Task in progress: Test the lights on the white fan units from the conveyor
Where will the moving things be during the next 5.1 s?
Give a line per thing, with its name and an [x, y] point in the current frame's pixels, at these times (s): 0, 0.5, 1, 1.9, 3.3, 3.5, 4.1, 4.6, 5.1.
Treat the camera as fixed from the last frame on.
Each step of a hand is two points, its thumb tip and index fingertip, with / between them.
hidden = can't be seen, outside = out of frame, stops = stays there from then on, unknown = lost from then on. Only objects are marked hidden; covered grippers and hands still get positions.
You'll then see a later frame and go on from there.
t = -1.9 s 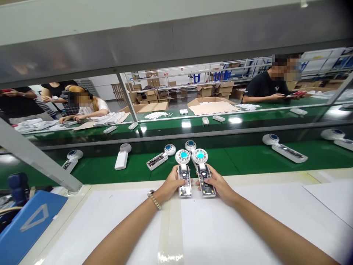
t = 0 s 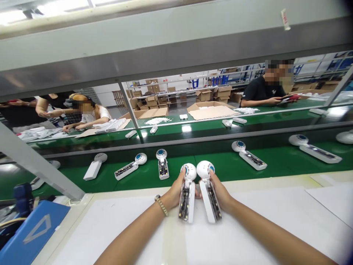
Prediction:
white handheld fan: [188, 193] [52, 175] stops
white handheld fan: [208, 191] [104, 174] stops
white handheld fan: [162, 163] [155, 164] [160, 160] [189, 179] [190, 181] [190, 181] [190, 181] [189, 182] [188, 190]
white handheld fan: [248, 155] [237, 155] [223, 158] [205, 178] [205, 180] [205, 180] [205, 180] [205, 180] [211, 193]
left hand: [185, 168]/[196, 186] [160, 164]/[156, 161] [166, 162]/[160, 160] [193, 183]/[189, 172] [195, 184]/[190, 173] [196, 185]/[190, 173] [197, 187]/[190, 173] [197, 188]/[190, 174] [188, 173]/[195, 180]
right hand: [208, 170]/[200, 187] [234, 156]/[238, 152] [220, 162]/[224, 166] [204, 181]/[203, 171] [204, 182]/[203, 172] [204, 185]/[203, 172] [204, 185]/[203, 171] [204, 186]/[203, 171] [217, 169]/[205, 183]

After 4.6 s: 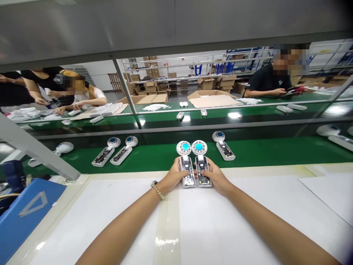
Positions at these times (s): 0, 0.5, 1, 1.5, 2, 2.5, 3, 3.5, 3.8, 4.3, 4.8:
white handheld fan: [186, 164] [184, 171] [160, 152] [160, 147] stops
white handheld fan: [202, 163] [208, 175] [228, 148] [212, 146] stops
white handheld fan: [223, 146] [223, 146] [223, 146] [223, 146] [223, 146] [175, 148] [175, 140] [203, 167] [196, 179] stops
left hand: [193, 172]/[187, 159] [184, 158]/[192, 165] [174, 155]/[164, 149] [187, 170]/[192, 164] [187, 169]/[186, 155] [181, 162]/[179, 157] [181, 160]/[178, 155] [193, 173]/[193, 158] [186, 171]/[193, 157] [186, 170]/[193, 155] [186, 170]/[192, 155]
right hand: [200, 171]/[200, 157] [214, 155]/[201, 168] [228, 149]/[244, 141] [198, 188]/[192, 193] [200, 186]/[195, 192] [200, 185]/[194, 191] [197, 174]/[193, 164] [202, 168]/[199, 159] [196, 179]/[193, 166] stops

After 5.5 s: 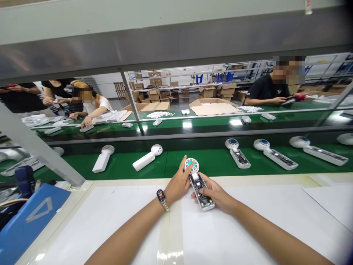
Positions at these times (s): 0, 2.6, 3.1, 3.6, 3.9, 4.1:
white handheld fan: [199, 184] [119, 154] stops
white handheld fan: [237, 153] [237, 153] [180, 157] [184, 165] [185, 175] [184, 174]
white handheld fan: [276, 154] hidden [217, 169] [211, 172] [208, 174] [208, 174]
left hand: [189, 177]/[195, 162] [194, 184]/[188, 168] [187, 168]/[178, 160] [186, 169]/[184, 167] [190, 175]/[185, 168] [189, 176]/[186, 169]

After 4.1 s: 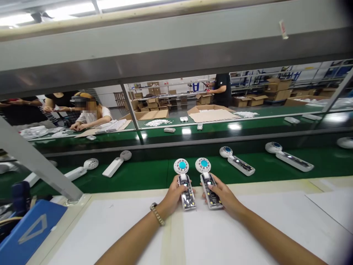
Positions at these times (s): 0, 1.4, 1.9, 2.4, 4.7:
white handheld fan: [185, 184] [185, 187] [186, 188] [188, 188] [188, 192]
right hand: [208, 182]/[207, 173] [208, 185]/[208, 175] [164, 189]/[170, 176] unknown

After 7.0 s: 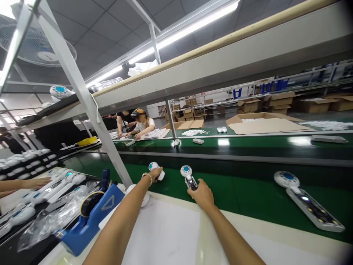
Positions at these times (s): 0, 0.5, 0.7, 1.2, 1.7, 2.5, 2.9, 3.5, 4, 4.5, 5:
white handheld fan: [156, 172] [193, 178] [206, 195] [207, 201] [207, 206] [209, 201] [209, 201] [211, 200] [212, 200] [211, 200] [207, 218]
white handheld fan: [189, 179] [227, 195] [245, 210] [232, 202] [227, 209] [227, 205] [229, 205] [232, 204] [232, 204] [231, 204] [232, 232]
left hand: [165, 166]/[164, 167] [198, 180]/[196, 179] [209, 191]/[207, 191] [218, 202]/[211, 191] [215, 210]/[209, 195] [215, 206]/[211, 193] [215, 205]/[211, 192] [216, 207]/[212, 191] [217, 210]/[211, 191] [217, 211]/[211, 193] [209, 215]/[210, 207]
right hand: [190, 187]/[196, 181] [212, 195]/[211, 187] [231, 215]/[227, 201] [228, 202]/[231, 191] [231, 208]/[235, 193] [229, 205]/[228, 190] [229, 206]/[229, 191] [229, 208]/[229, 190] [230, 211]/[229, 190] [230, 211]/[230, 190] [235, 216]/[226, 208]

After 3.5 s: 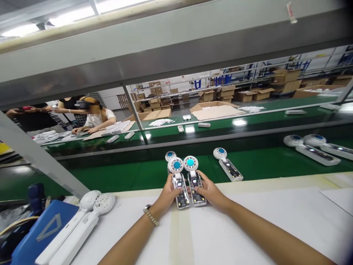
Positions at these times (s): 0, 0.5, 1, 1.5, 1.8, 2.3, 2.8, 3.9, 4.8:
white handheld fan: [179, 183] [180, 183] [179, 183] [177, 200] [128, 236] [93, 231] stops
white handheld fan: [195, 181] [195, 181] [195, 181] [197, 203] [159, 228] [112, 227] stops
white handheld fan: [170, 159] [170, 159] [170, 159] [170, 159] [170, 159] [170, 159] [139, 167] [152, 187] [168, 195]
white handheld fan: [228, 163] [228, 163] [228, 163] [228, 163] [228, 163] [228, 163] [183, 169] [201, 179] [196, 191]
left hand: [184, 188]/[180, 175] [185, 190]/[179, 176] [185, 191]/[180, 177] [178, 198]/[179, 190] [136, 200]/[143, 214] [128, 176]/[123, 177] [146, 158]/[148, 160] [159, 183]/[154, 181] [174, 198]/[170, 186]
right hand: [194, 186]/[194, 170] [195, 187]/[194, 170] [195, 188]/[195, 170] [199, 190]/[192, 186] [160, 195]/[156, 203] [170, 174]/[175, 163] [182, 168]/[181, 167] [199, 179]/[198, 171] [192, 187]/[195, 178]

